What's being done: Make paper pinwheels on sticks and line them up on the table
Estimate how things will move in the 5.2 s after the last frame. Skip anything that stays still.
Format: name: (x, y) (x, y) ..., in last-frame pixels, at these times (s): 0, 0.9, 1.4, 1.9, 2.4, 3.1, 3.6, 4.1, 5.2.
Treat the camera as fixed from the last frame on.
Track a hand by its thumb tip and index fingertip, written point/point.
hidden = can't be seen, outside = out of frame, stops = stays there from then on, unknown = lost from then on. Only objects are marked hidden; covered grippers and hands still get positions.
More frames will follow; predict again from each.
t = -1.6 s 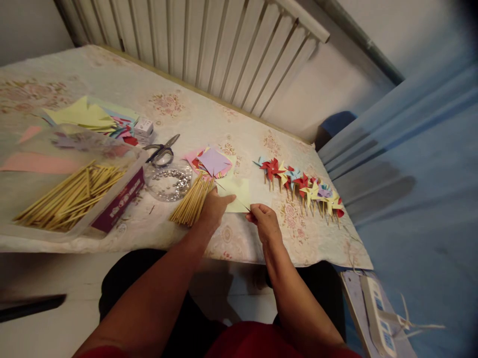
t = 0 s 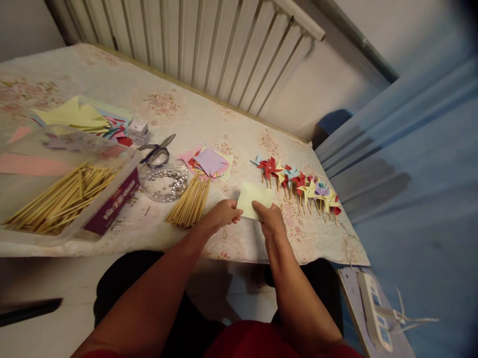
left hand: (243, 213)/(240, 214) (246, 214)/(241, 216) (246, 207)/(249, 200) (246, 211)/(250, 210) (250, 206)/(246, 208) stops
right hand: (254, 202)/(256, 197) (258, 202)/(260, 196) (264, 201)/(265, 195) (260, 206)/(260, 200) (254, 209)/(253, 203) (254, 208)/(253, 203) (251, 210)/(251, 205) (251, 211)/(251, 206) (249, 211)/(248, 208)

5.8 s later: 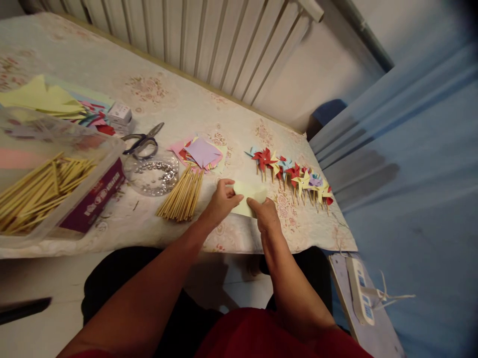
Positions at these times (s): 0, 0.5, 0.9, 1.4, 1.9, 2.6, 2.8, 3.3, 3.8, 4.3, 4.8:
left hand: (243, 196)/(236, 185) (245, 202)/(245, 194) (246, 202)/(247, 195) (240, 196)/(241, 190) (240, 196)/(240, 190) (242, 201)/(245, 193) (245, 203)/(249, 194) (245, 203)/(249, 199) unknown
right hand: (247, 198)/(247, 196) (245, 200)/(244, 198) (244, 201)/(243, 199) (260, 206)/(257, 204) (267, 210)/(265, 207) (252, 214)/(246, 208) (248, 212)/(244, 210) (249, 207)/(245, 210) (247, 204)/(246, 211) (251, 203)/(250, 209) (246, 205)/(247, 210)

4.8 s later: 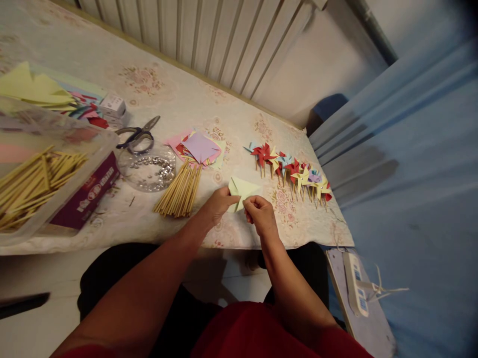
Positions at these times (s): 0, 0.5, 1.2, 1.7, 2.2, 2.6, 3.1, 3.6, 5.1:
pale yellow-green pinwheel paper: (242, 193) (243, 194) (245, 197) (247, 208) (246, 211) (244, 205) (238, 194) stops
left hand: (244, 199)/(248, 193) (243, 200)/(247, 193) (244, 200)/(248, 194) (244, 213)/(251, 209) (240, 212)/(245, 208) (245, 204)/(244, 203) (241, 195)/(240, 189) (241, 194)/(241, 189) (241, 198)/(241, 197)
right hand: (244, 201)/(246, 206) (244, 200)/(247, 207) (264, 190)/(266, 191) (247, 209)/(245, 207) (246, 210)/(246, 211) (246, 205)/(247, 206) (241, 193)/(240, 193) (239, 193)/(238, 192) (243, 209)/(238, 205)

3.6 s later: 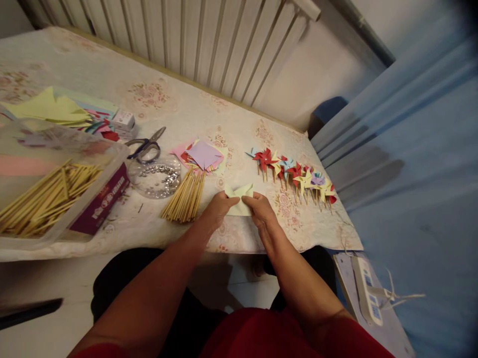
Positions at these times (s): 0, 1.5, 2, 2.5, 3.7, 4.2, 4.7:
right hand: (242, 198)/(241, 197) (246, 213)/(241, 209) (248, 214)/(237, 210) (248, 206)/(242, 206) (246, 205)/(248, 208) stops

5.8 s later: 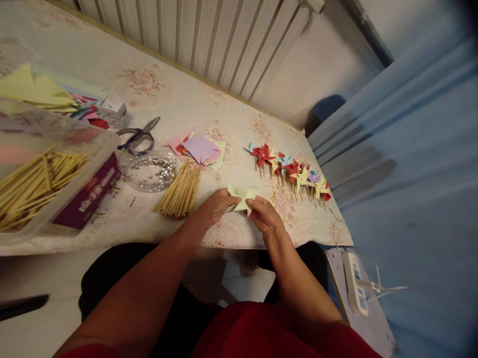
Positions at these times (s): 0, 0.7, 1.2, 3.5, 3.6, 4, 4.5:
left hand: (243, 202)/(248, 200) (243, 208)/(244, 206) (242, 212)/(246, 210) (242, 198)/(242, 193) (242, 198)/(242, 194) (241, 197)/(240, 193) (239, 197)/(237, 194)
right hand: (247, 200)/(244, 201) (253, 205)/(250, 198) (247, 210)/(245, 212) (240, 197)/(241, 200) (240, 197)/(240, 199) (250, 197)/(249, 200) (258, 205)/(257, 205)

